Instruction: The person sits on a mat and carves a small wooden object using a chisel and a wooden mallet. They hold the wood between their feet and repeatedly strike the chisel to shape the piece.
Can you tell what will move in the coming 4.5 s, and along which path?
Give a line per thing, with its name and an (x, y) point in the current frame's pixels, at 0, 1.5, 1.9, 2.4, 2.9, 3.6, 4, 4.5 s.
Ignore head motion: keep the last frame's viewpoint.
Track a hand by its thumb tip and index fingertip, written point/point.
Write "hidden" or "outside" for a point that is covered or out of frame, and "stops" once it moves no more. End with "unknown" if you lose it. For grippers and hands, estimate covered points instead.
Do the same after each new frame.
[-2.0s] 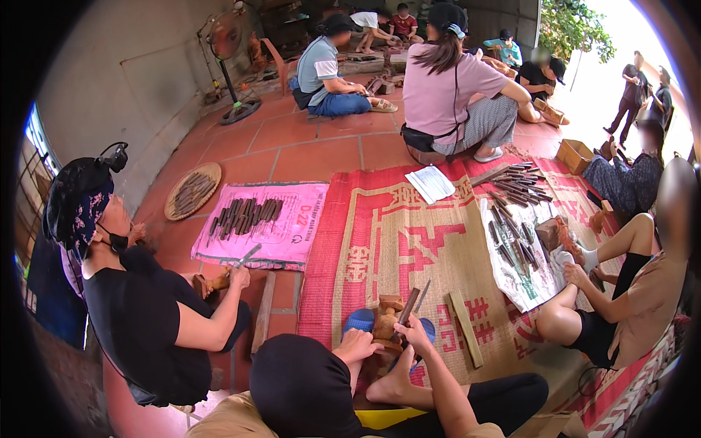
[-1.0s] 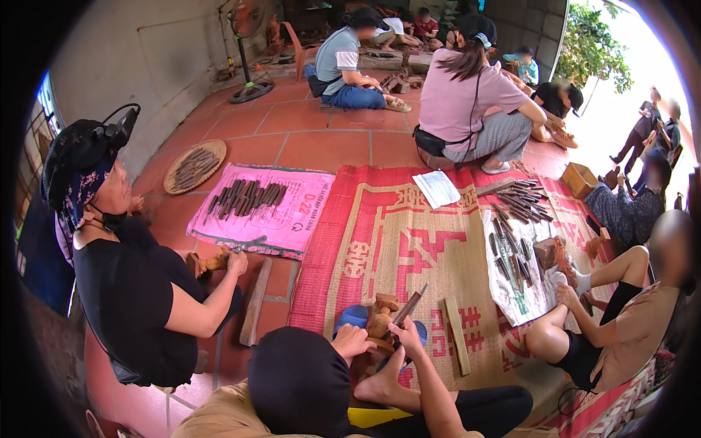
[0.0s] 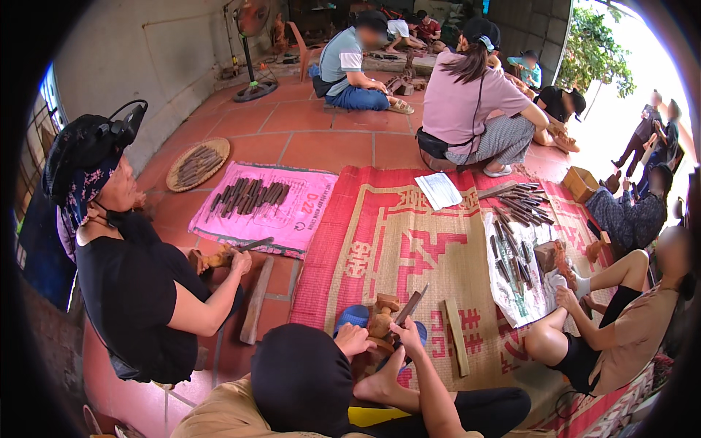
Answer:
dark-handled chisel: (404, 313) (418, 307) (415, 309) (418, 308) (410, 300) (398, 312) (413, 312) (383, 314)
left hand: (376, 346)/(360, 339) (399, 325)/(396, 324) (400, 335)/(397, 337) (395, 336)/(398, 336) (385, 323)/(386, 325) (373, 329)/(368, 332) (364, 317)/(359, 317) (387, 326)/(391, 322)
right hand: (390, 324)/(394, 321) (411, 316)/(410, 310) (410, 321)/(407, 316) (413, 321)/(410, 312) (402, 319)/(401, 312) (387, 328)/(388, 325) (400, 321)/(399, 316) (370, 336)/(371, 320)

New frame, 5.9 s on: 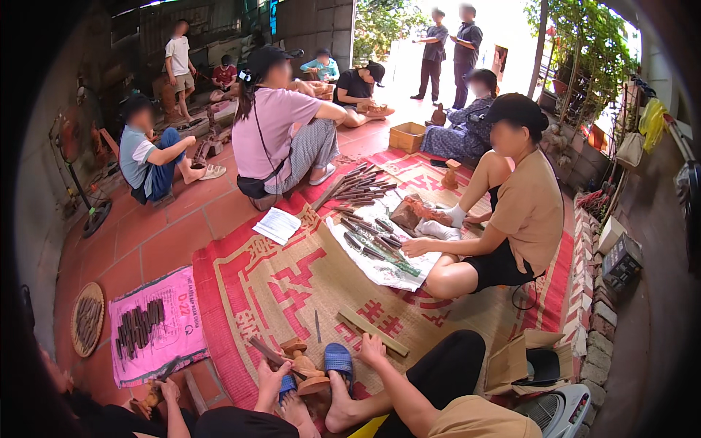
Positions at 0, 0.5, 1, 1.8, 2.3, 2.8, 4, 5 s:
flat wooden mallet stick: (372, 331) (372, 331) (372, 331) (371, 330) (343, 335) (333, 352) (336, 349) (339, 348)
right hand: (355, 349)/(363, 335) (354, 358)/(353, 346) (371, 346)/(382, 326) (372, 334)/(374, 334) (333, 344)/(335, 343) (329, 365)/(330, 363) (330, 362)/(330, 357) (332, 363)/(327, 355)

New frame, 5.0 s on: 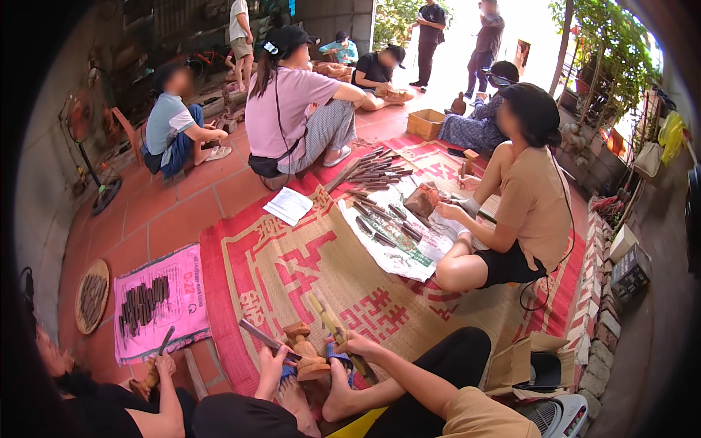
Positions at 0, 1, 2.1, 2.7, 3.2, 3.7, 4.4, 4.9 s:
dark-handled chisel: (266, 339) (272, 339) (279, 344) (295, 335) (296, 333) (294, 334) (296, 334) (302, 334)
flat wooden mallet stick: (342, 336) (346, 336) (357, 316) (355, 314) (353, 316) (342, 299) (340, 307) (345, 316)
left hand: (283, 346)/(282, 344) (290, 346)/(290, 346) (295, 352)/(290, 347) (307, 349)/(302, 343) (306, 349)/(301, 343) (307, 350)/(301, 343) stops
right hand: (334, 351)/(328, 342) (334, 337)/(338, 343) (348, 320)/(350, 321) (348, 326)/(350, 323) (347, 328)/(350, 325) (344, 314)/(344, 302) (345, 321)/(345, 312) (349, 319)/(344, 311)

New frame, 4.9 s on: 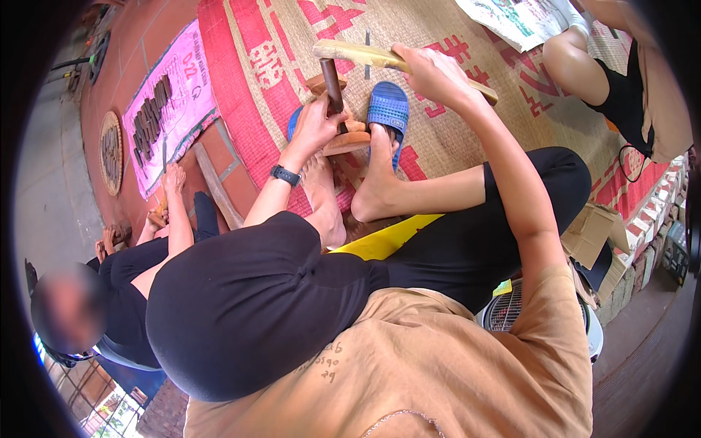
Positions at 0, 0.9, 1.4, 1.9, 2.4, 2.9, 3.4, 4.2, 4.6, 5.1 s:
dark-handled chisel: (332, 89) (347, 85) (367, 76) (369, 79) (371, 79) (375, 79) (363, 86) (351, 87) (360, 98) (363, 105)
flat wooden mallet stick: (400, 65) (407, 60) (409, 55) (411, 55) (407, 50) (412, 49) (412, 62) (418, 69) (419, 71) (414, 84)
left hand: (344, 115)/(335, 103) (351, 111)/(341, 99) (370, 115)/(363, 100) (366, 112)/(357, 103) (367, 111)/(359, 102) (369, 111)/(361, 101) (358, 113)/(353, 101) (352, 115)/(346, 100) (356, 123)/(351, 108) (359, 126)/(355, 112)
right hand: (406, 69)/(399, 56) (420, 65)/(408, 49) (437, 72)/(428, 52) (434, 72)/(429, 48) (429, 73)/(424, 48) (438, 72)/(427, 48) (430, 73)/(416, 56) (418, 78)/(413, 66) (419, 76)/(413, 63) (428, 96)/(416, 73)

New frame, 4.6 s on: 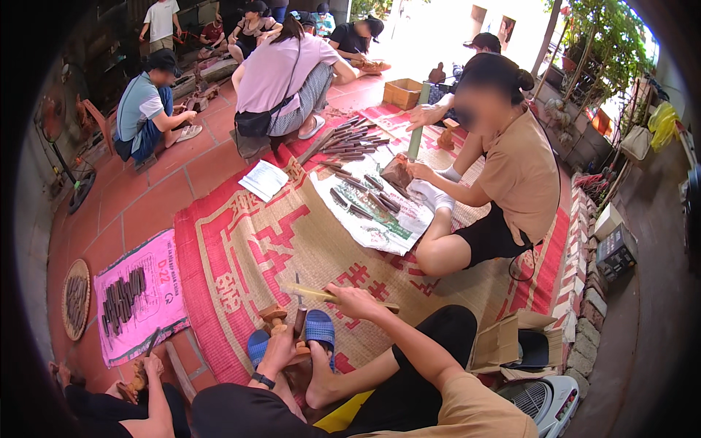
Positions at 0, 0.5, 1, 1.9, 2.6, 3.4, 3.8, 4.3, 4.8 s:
dark-handled chisel: (299, 323) (301, 327) (309, 334) (303, 333) (302, 332) (303, 331) (303, 329) (306, 332) (299, 331)
flat wooden mallet stick: (334, 298) (332, 308) stops
right hand: (334, 302)/(329, 293) (342, 313)/(331, 300) (340, 316)/(331, 303) stops

